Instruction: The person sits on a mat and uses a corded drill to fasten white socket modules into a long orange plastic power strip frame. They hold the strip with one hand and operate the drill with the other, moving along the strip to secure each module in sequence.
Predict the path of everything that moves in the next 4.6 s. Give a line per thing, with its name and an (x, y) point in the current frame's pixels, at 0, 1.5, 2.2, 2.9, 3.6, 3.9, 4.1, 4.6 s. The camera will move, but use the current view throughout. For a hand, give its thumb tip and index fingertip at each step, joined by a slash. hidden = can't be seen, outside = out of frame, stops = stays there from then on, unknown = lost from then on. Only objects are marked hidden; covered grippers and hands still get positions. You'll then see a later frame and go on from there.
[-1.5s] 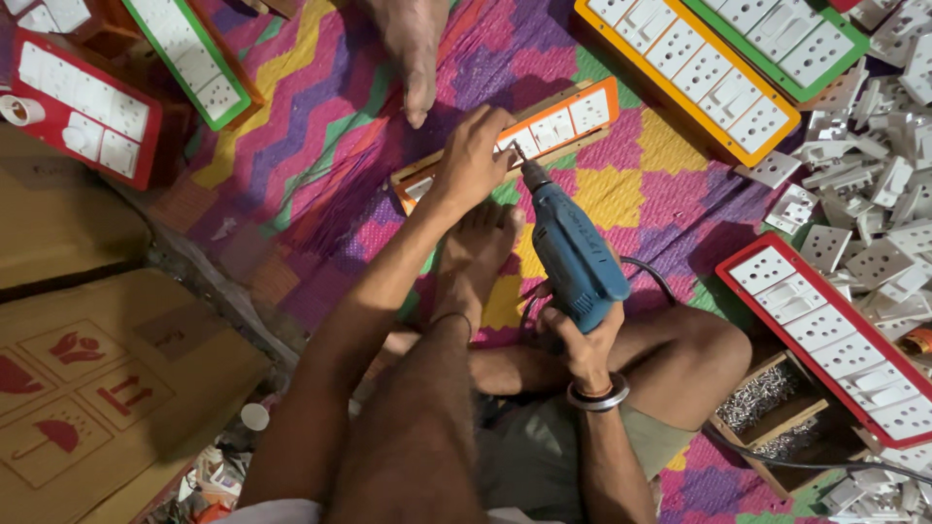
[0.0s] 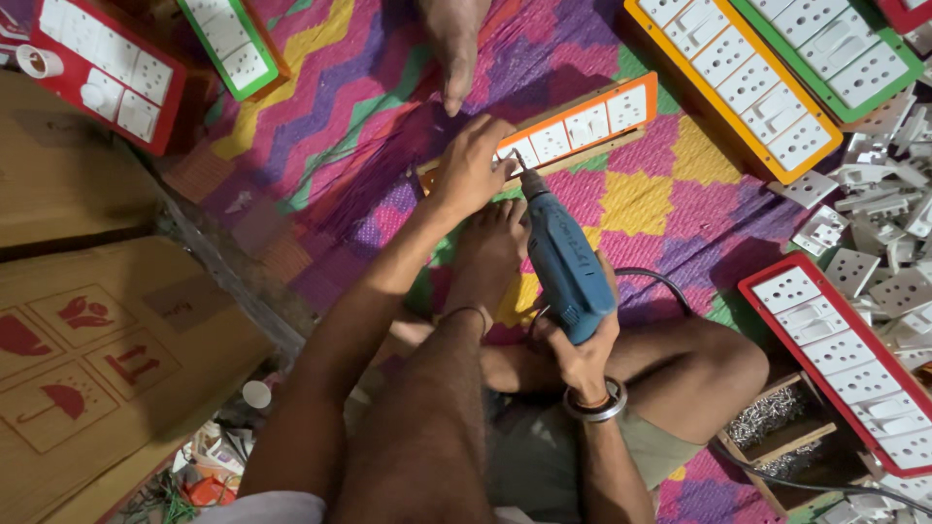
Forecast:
blue corded drill: (565, 262) (534, 266) (524, 274) (520, 272) (499, 278) (493, 281) stops
left hand: (516, 162)/(511, 135) (488, 168)/(480, 146) (470, 177)/(475, 145) (470, 179)/(462, 157) (451, 194)/(442, 164) (448, 190)/(439, 164) stops
right hand: (542, 322)/(599, 255) (517, 326)/(569, 258) (510, 334)/(557, 267) (509, 331)/(553, 265) (503, 339)/(531, 267) stops

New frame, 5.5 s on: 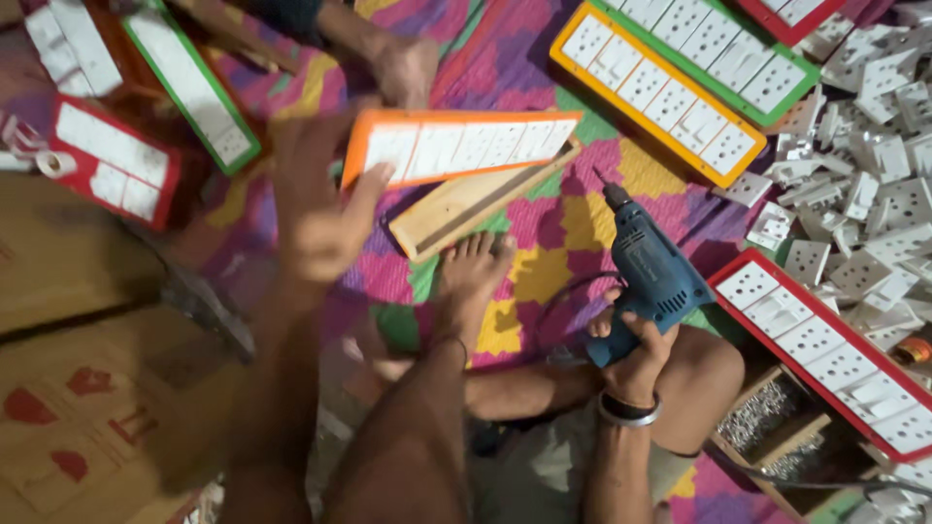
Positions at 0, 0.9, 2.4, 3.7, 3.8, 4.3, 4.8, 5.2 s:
blue corded drill: (651, 266) (613, 245) (607, 238) (608, 235) (608, 234) (605, 247) (582, 252) (582, 247)
orange socket strip panel: (463, 146) (462, 180) (463, 178) (459, 186) stops
left hand: (378, 172)/(360, 119) (488, 186)/(473, 135) (524, 147)/(526, 122) (521, 149)/(513, 126) (519, 150)/(513, 127) (510, 164)/(512, 127) (496, 166)/(499, 143) (496, 166)/(501, 146)
right hand: (631, 316)/(634, 276) (594, 298)/(601, 254) (593, 292)/(593, 247) (603, 288)/(589, 254) (602, 287)/(590, 251) (593, 302)/(589, 254) (568, 307)/(564, 266) (566, 300)/(567, 265)

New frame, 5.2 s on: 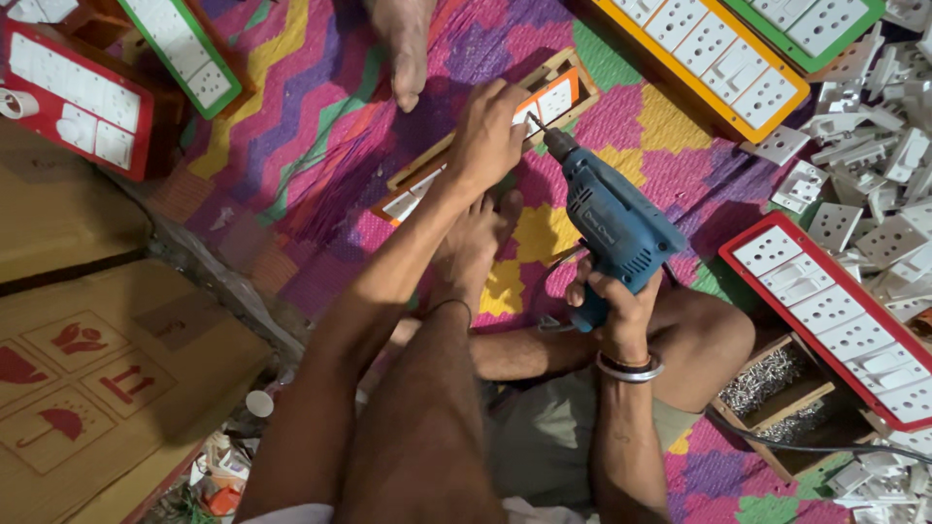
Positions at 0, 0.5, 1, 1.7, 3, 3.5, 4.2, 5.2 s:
blue corded drill: (615, 221) (607, 241) (607, 236) (602, 243) (574, 248) (543, 260) (531, 272) (515, 274)
left hand: (519, 126)/(527, 104) (504, 135)/(522, 99) (513, 136)/(517, 110) (496, 150)/(505, 115) (484, 155)/(485, 126) (457, 171)/(455, 153) (442, 188)/(445, 151) (436, 192)/(429, 168)
right hand: (594, 278)/(595, 240) (590, 302)/(590, 256) (592, 295)/(591, 243) (588, 302)/(585, 255) (564, 307)/(564, 263) (531, 322)/(539, 268) (522, 338)/(557, 258) (510, 340)/(542, 259)

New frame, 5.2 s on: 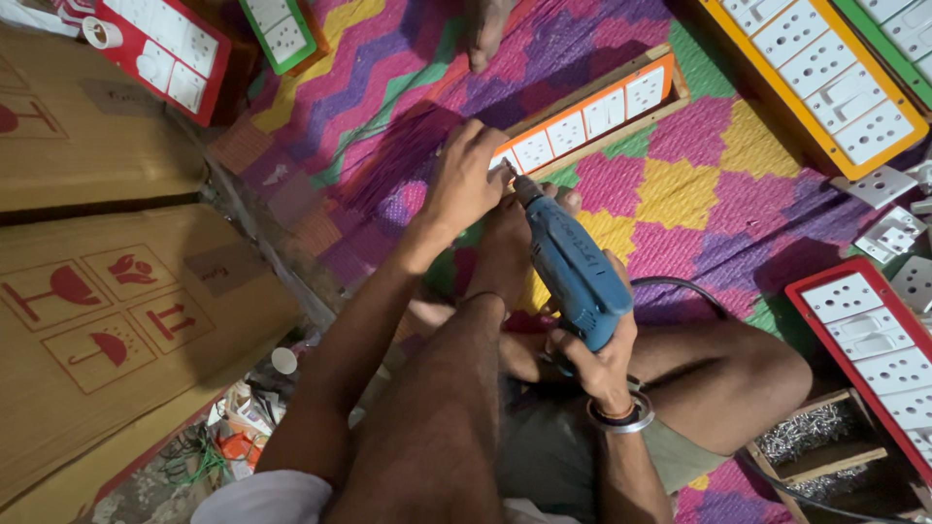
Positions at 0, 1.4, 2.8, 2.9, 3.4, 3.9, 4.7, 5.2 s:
blue corded drill: (575, 269) (574, 270) (714, 205) stops
orange socket strip panel: (561, 134) (581, 125) (561, 124) (562, 128) (574, 129) (571, 125) (573, 126) (580, 126)
left hand: (504, 168)/(503, 142) (498, 173)/(502, 148) (488, 194)/(484, 171) (492, 197)/(488, 174) (475, 210)/(470, 195) (486, 218)/(485, 210) (514, 174)/(505, 167) (514, 180)/(507, 175)
right hand: (558, 336)/(606, 258) (556, 326)/(607, 260) (573, 200)/(575, 164) (525, 184)/(523, 149) (542, 182)/(531, 167) (533, 182)/(527, 169) (534, 188)/(529, 171) (532, 189)/(530, 169)

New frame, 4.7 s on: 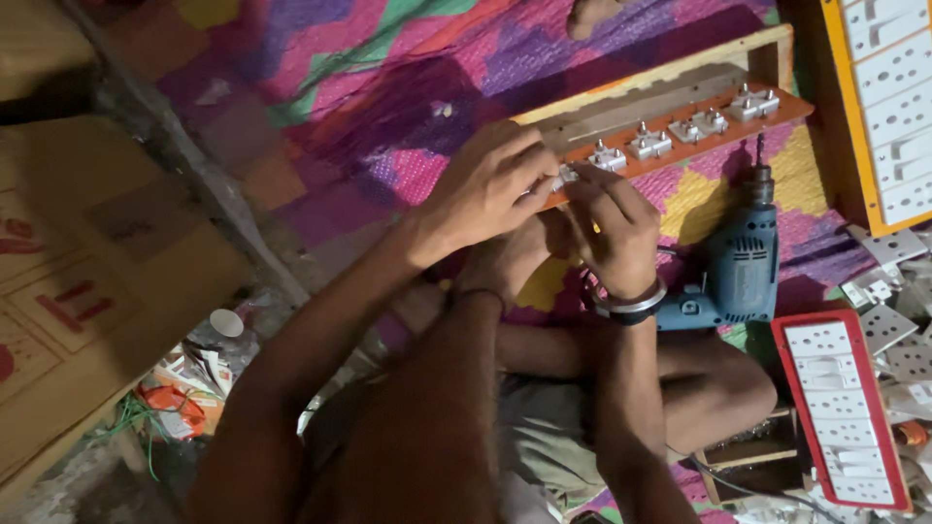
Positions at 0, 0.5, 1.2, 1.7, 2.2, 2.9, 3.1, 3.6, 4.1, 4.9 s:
blue corded drill: (746, 262) (746, 262) (746, 262) (746, 262) (746, 262) (746, 262) (746, 262) (746, 262) (729, 287) (674, 275)
orange socket strip panel: (651, 147) (657, 147) (655, 151) (658, 155) (658, 154) (653, 154) (652, 154) (662, 152) (668, 158) (661, 150)
left hand: (552, 182)/(545, 172) (550, 188)/(543, 181) (549, 192)/(543, 182) (554, 186)/(546, 180) (552, 189)/(550, 182) (545, 192)/(554, 162) (542, 193)/(552, 148) (558, 208)/(563, 155) (557, 197)/(572, 175) (550, 188)/(563, 162)
right hand: (569, 202)/(574, 184) (567, 204)/(576, 182) (564, 203)/(575, 185) (564, 202)/(576, 184) (565, 203)/(577, 185) (563, 203)/(575, 186) (562, 205)/(576, 186) (562, 196)/(591, 174) (694, 300)/(769, 311) (624, 304)/(709, 285)

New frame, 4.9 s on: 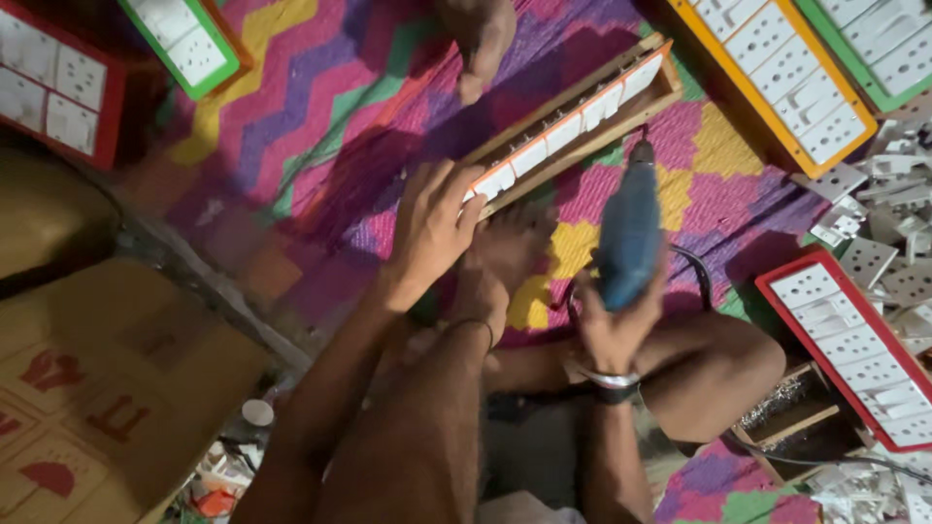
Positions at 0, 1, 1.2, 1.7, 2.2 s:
blue corded drill: (629, 236) (576, 307) (580, 306) (558, 333) (552, 317)
left hand: (481, 192)/(481, 168) (467, 190)/(475, 161) (470, 190)/(477, 161) (453, 203)/(455, 170) (453, 208)/(452, 182)
right hand: (585, 276)/(661, 235) (561, 371)/(550, 325) (566, 363)/(555, 319) (541, 398)/(541, 335) (540, 383)/(533, 329)

